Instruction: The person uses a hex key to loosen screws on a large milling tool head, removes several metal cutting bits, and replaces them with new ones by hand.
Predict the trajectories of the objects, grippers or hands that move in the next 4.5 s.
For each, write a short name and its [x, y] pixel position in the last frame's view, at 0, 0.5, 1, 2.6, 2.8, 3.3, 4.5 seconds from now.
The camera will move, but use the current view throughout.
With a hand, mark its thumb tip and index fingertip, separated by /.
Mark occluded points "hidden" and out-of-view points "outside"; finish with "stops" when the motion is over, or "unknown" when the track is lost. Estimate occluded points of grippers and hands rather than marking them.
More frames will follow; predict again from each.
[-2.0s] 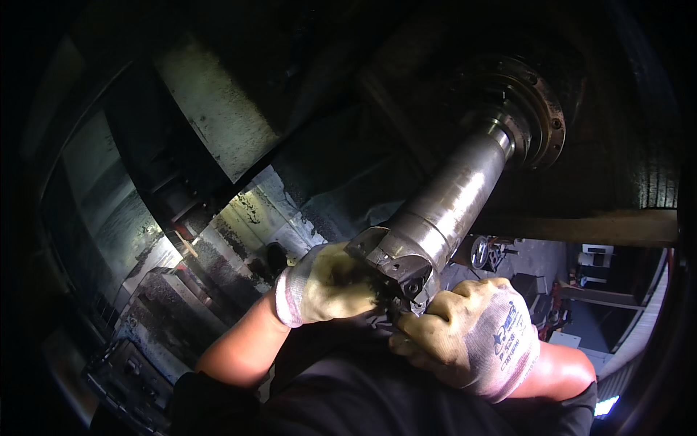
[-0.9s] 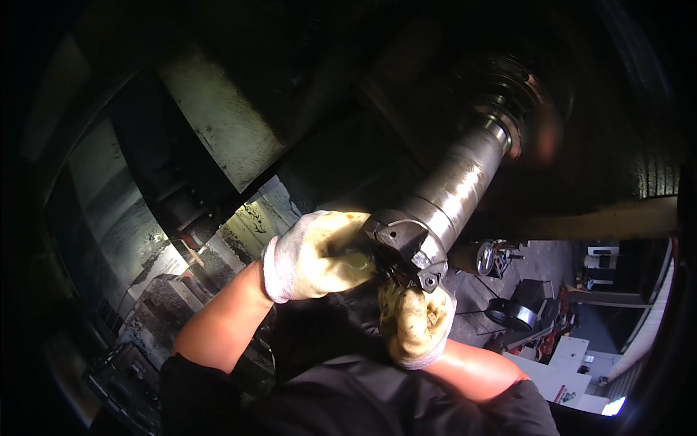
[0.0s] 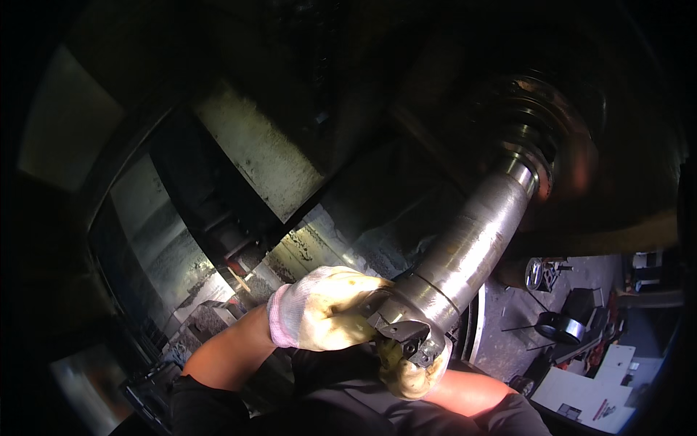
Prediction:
steel milling tool head with long shank: [457, 265] [484, 269] [479, 267] [444, 249] [444, 257] [447, 275] [456, 270]
left hand: [368, 329]/[394, 292] [382, 346]/[405, 297] [392, 353]/[413, 300] [440, 326]/[350, 256] [450, 314]/[353, 254] [464, 312]/[359, 256] [441, 332]/[363, 258]
right hand: [393, 370]/[382, 352] [386, 374]/[379, 358] [374, 363]/[369, 351] [479, 317]/[461, 320] [474, 316]/[464, 315] [471, 329]/[458, 326] [457, 328]/[447, 324]

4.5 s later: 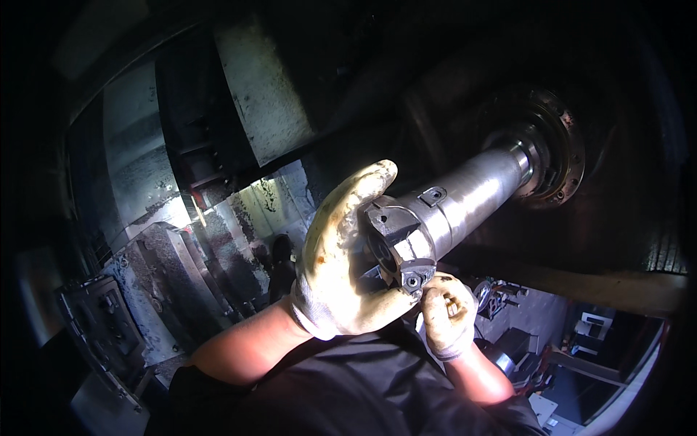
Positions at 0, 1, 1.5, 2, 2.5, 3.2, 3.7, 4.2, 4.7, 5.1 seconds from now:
small metal hex key: hidden hidden hidden [427, 272] [430, 268] [437, 278] [442, 285] [442, 311] hidden hidden
left hand: [417, 282]/[369, 171] [400, 273]/[415, 219] [386, 261]/[434, 254] [362, 210]/[379, 178] [355, 196]/[368, 178] [357, 191]/[344, 156] [391, 278]/[371, 184] [393, 277]/[396, 195] [360, 249]/[415, 222] [357, 262]/[389, 201]
right hand: [421, 295]/[410, 290] [404, 294]/[396, 283] [411, 296]/[408, 292] [427, 295]/[403, 294] [429, 293]/[408, 286] [435, 294]/[411, 275] [452, 293]/[438, 270] [445, 326]/[442, 309] [400, 317]/[414, 294] [397, 324]/[398, 297]

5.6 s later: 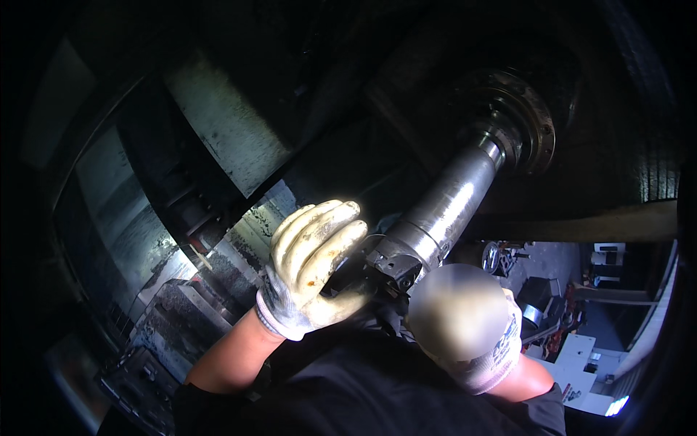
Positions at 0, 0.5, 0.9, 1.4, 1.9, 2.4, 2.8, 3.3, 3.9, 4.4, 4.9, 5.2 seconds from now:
steel milling tool head with long shank: [433, 221] [437, 221] [437, 221] [432, 218] [414, 218] [413, 215] [421, 221] [434, 220] [426, 212] [432, 222] [441, 221] [444, 224]
small metal hex key: hidden hidden hidden [425, 287] [414, 297] [402, 307] [404, 309] [406, 312] [408, 314] [415, 302] hidden hidden
left hand: [355, 284]/[360, 226] [362, 289]/[368, 225] [377, 282]/[376, 224] [377, 284]/[370, 224] [347, 263]/[342, 212] [362, 294]/[341, 230] [367, 289]/[363, 230] [377, 282]/[371, 227] [362, 295]/[362, 264] [381, 308]/[387, 291] [384, 312]/[396, 295] [385, 318]/[397, 295]
right hand: [419, 324]/[422, 295] [422, 337]/[418, 300] [401, 327]/[431, 312] [390, 321]/[424, 330] [375, 311]/[393, 311] [397, 322]/[415, 309] [414, 320]/[430, 303] [402, 319]/[440, 339] [404, 334]/[428, 326] [420, 324]/[444, 315] [446, 320]/[460, 308] [446, 319]/[454, 306]

